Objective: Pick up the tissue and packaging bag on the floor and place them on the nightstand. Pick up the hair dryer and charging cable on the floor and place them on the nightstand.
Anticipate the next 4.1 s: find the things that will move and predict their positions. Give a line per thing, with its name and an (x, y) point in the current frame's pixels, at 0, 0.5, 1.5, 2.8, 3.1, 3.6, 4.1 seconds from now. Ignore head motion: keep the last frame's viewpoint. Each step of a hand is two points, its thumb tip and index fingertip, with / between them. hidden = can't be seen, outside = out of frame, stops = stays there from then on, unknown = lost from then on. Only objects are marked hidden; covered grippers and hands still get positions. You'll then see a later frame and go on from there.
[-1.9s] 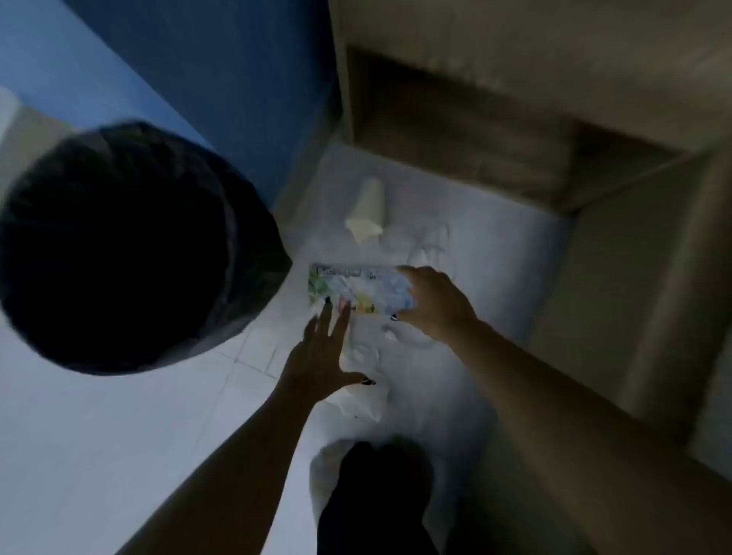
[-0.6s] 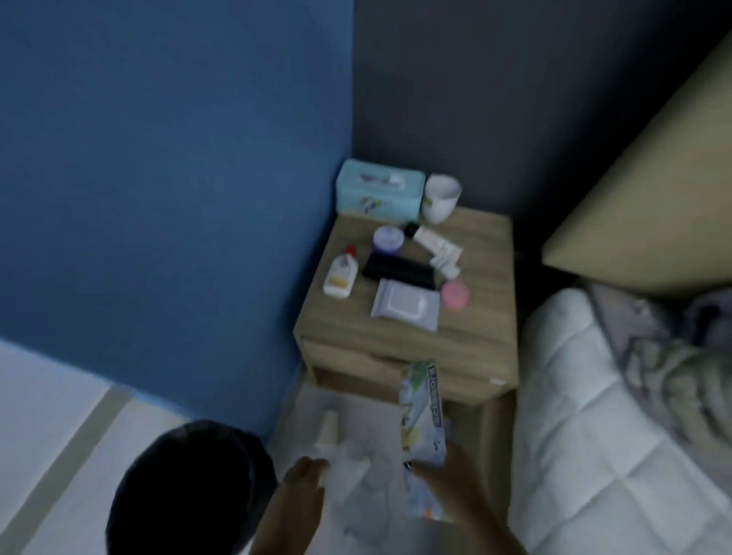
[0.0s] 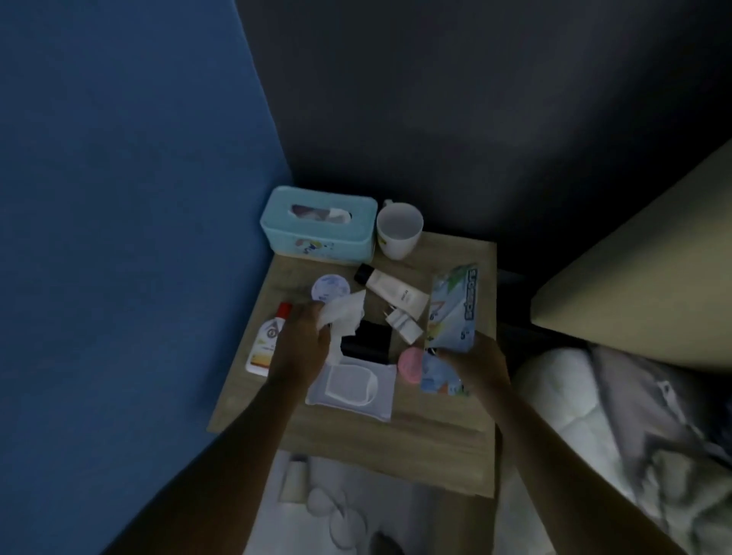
colorful scissors packaging: (451, 328) (432, 330) hidden (426, 316) stops
white paper cup: (295, 481) (295, 481) (295, 481) (284, 483) (307, 357) (339, 384) (338, 386)
white charging cable: (343, 521) (343, 521) (343, 521) (388, 549) (449, 370) (392, 329) (384, 332)
left hand: (324, 327)/(323, 310) (351, 345)/(306, 298) (305, 496)/(264, 486) (270, 517)/(245, 449) (305, 378)/(279, 341) (337, 392)/(316, 344) (328, 398)/(296, 350)
right hand: (432, 351)/(444, 341) (430, 352)/(472, 315) (328, 553)/(356, 507) (371, 545)/outside (424, 362)/(441, 371) (399, 326)/(418, 322) (384, 326)/(414, 301)

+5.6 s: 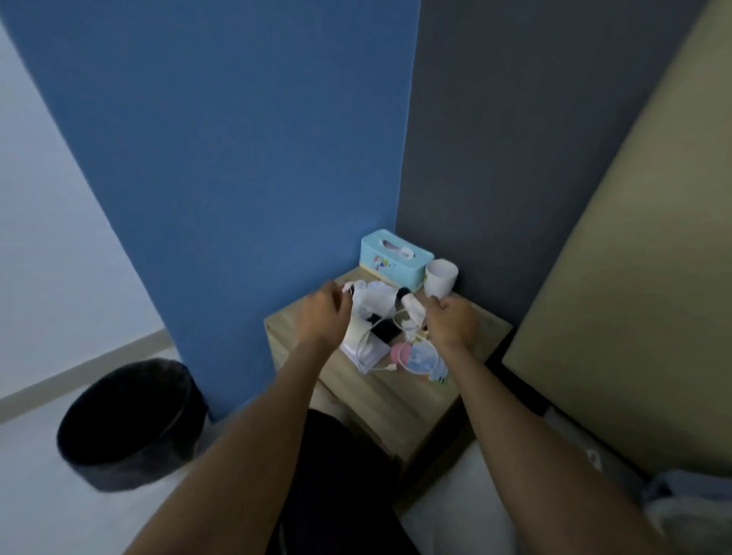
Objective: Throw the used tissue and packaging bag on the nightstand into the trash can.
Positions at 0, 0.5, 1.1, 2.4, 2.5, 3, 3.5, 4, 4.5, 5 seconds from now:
crumpled white tissue: (373, 299) (373, 299) (373, 299) (269, 324) (236, 357) (125, 387) (143, 406) (161, 419) stops
white paper cup: (355, 334) (355, 334) (347, 324) (243, 352) (207, 386) (124, 431) (134, 436) (143, 437) stops
left hand: (347, 291)/(339, 307) (346, 304)/(341, 315) (347, 313)/(311, 297) (230, 331)/(208, 341) (188, 366)/(166, 377) (95, 407)/(81, 416) (115, 407)/(106, 406) (117, 387)/(112, 388) (306, 312)/(296, 306) (379, 317)/(364, 305)
right hand: (433, 297)/(436, 318) (414, 323)/(429, 313) (378, 302)/(390, 285) (276, 320)/(275, 324) (239, 355)/(240, 359) (129, 375)/(127, 380) (137, 394)/(143, 390) (155, 372)/(159, 369) (343, 308)/(344, 305) (438, 314)/(454, 311)

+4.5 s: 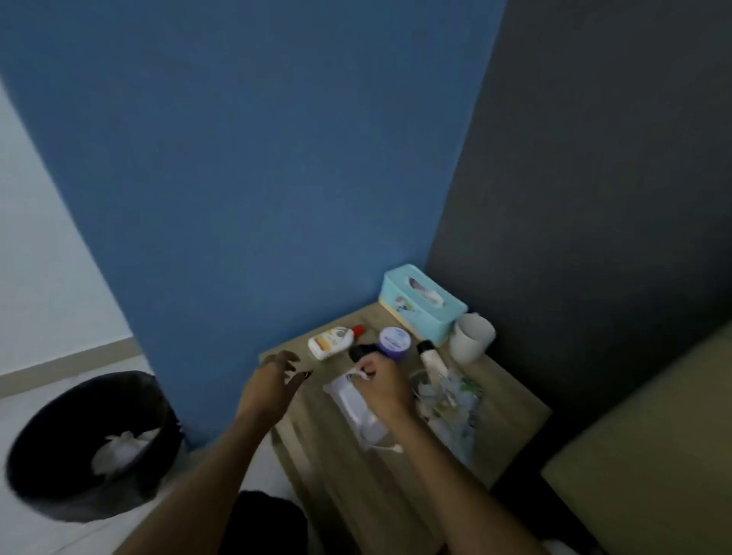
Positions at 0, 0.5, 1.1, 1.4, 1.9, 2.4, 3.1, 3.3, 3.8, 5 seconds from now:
colorful scissors packaging: (452, 419) (460, 428) (448, 426) (460, 417) (408, 316) (143, 420) (113, 423) (121, 439) (130, 434) (130, 434)
left hand: (308, 372)/(297, 360) (395, 389)/(379, 367) (359, 401)/(337, 377) (360, 401)/(337, 378) (296, 376)/(293, 374) (21, 442)/(28, 448) (12, 460)/(9, 458) (18, 455)/(17, 452) (16, 461)/outside (211, 459)/(194, 432)
right hand: (353, 376)/(355, 371) (467, 393)/(486, 390) (457, 405)/(496, 400) (464, 387)/(487, 383) (409, 305)/(417, 305) (126, 398)/(154, 402) (105, 414)/(113, 413) (114, 428)/(121, 429) (110, 441)/(113, 437) (355, 446)/(360, 434)

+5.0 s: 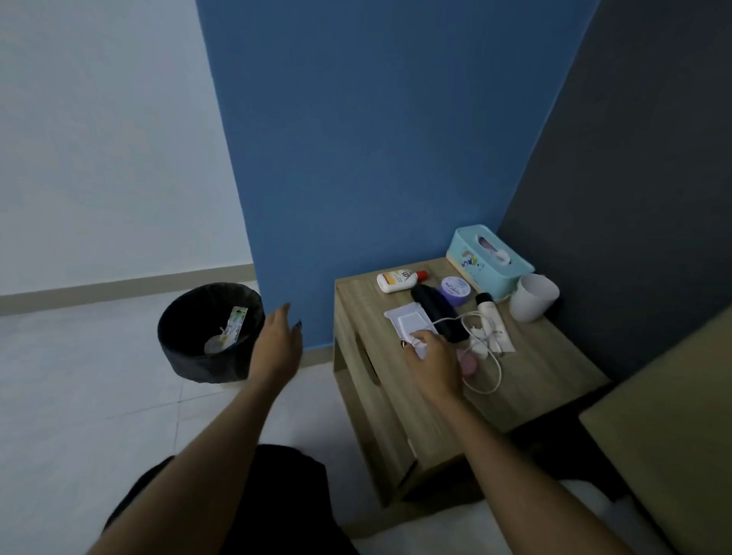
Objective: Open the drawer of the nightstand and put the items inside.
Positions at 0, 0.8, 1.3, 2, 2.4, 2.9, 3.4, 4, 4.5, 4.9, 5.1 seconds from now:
wooden drawer: (372, 383) (372, 383) (374, 387) (321, 398) (292, 407) (294, 405) (295, 401) (295, 399) (294, 395) (292, 388) (290, 380)
pale wet wipes pack: (412, 326) (412, 326) (412, 326) (412, 326) (412, 326) (412, 326) (408, 330) (408, 330) (382, 321) (321, 326) (310, 351)
left hand: (298, 322)/(287, 304) (359, 338)/(347, 319) (370, 341)/(345, 310) (318, 356)/(302, 310) (290, 363)/(275, 317) (294, 361)/(276, 321) (286, 331)/(271, 317) (285, 328)/(271, 317) (285, 327)/(269, 317) (283, 329)/(279, 320) (281, 330)/(277, 319)
right hand: (405, 344)/(410, 340) (419, 359)/(430, 341) (423, 361)/(431, 342) (423, 362)/(433, 342) (421, 360)/(430, 343) (420, 361)/(428, 345) (391, 312)/(413, 300) (381, 328)/(421, 309) (370, 330)/(389, 301) (308, 327)/(330, 301) (301, 350)/(318, 334)

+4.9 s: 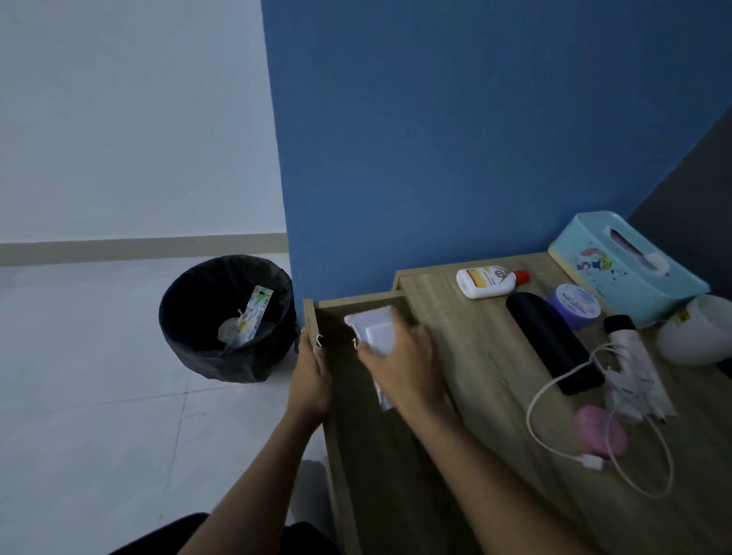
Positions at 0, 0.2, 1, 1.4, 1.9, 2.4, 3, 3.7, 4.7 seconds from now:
wooden drawer: (333, 441) (331, 428) (326, 433) (326, 422) (328, 433) (333, 438) (333, 441) (330, 441) (328, 423)
pale wet wipes pack: (377, 341) (353, 367) (341, 362) (346, 375) stops
black glasses case: (555, 342) (555, 342) (555, 342) (555, 342) (549, 329) (517, 288) (371, 347) (374, 360) (425, 376)
right hand: (360, 343)/(393, 305) (343, 367)/(365, 344) (339, 375)/(350, 346) (459, 298)/(463, 281) (529, 335)/(566, 317) (512, 298)/(531, 273) (367, 355)/(392, 329) (369, 382)/(393, 354) (533, 273)/(567, 252)

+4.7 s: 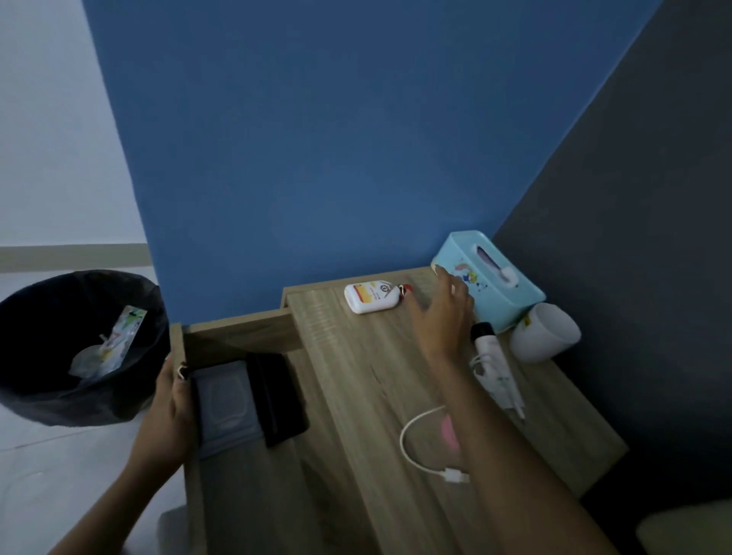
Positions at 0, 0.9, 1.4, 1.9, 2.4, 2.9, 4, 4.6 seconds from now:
wooden drawer: (192, 469) (193, 481) (197, 489) (198, 503) (194, 499) (197, 494) (200, 509) (202, 509)
round purple jar: hidden (432, 302) (265, 414) (232, 477) (229, 487) stops
round pink container: (451, 433) (451, 433) (451, 433) (451, 433) (451, 433) hidden (478, 432) (292, 445)
left hand: (188, 369)/(190, 342) (191, 371)/(185, 347) (193, 368)/(184, 349) (191, 368)/(182, 346) (190, 371)/(185, 350) (195, 370)/(184, 350) (195, 371)/(178, 352) (191, 371)/(173, 351)
right hand: (411, 289)/(440, 269) (419, 308)/(445, 279) (241, 440)/(282, 364) (227, 501)/(243, 435) (221, 494)/(217, 414) (439, 397)/(444, 368) (455, 430)/(514, 387) (274, 459)/(309, 395)

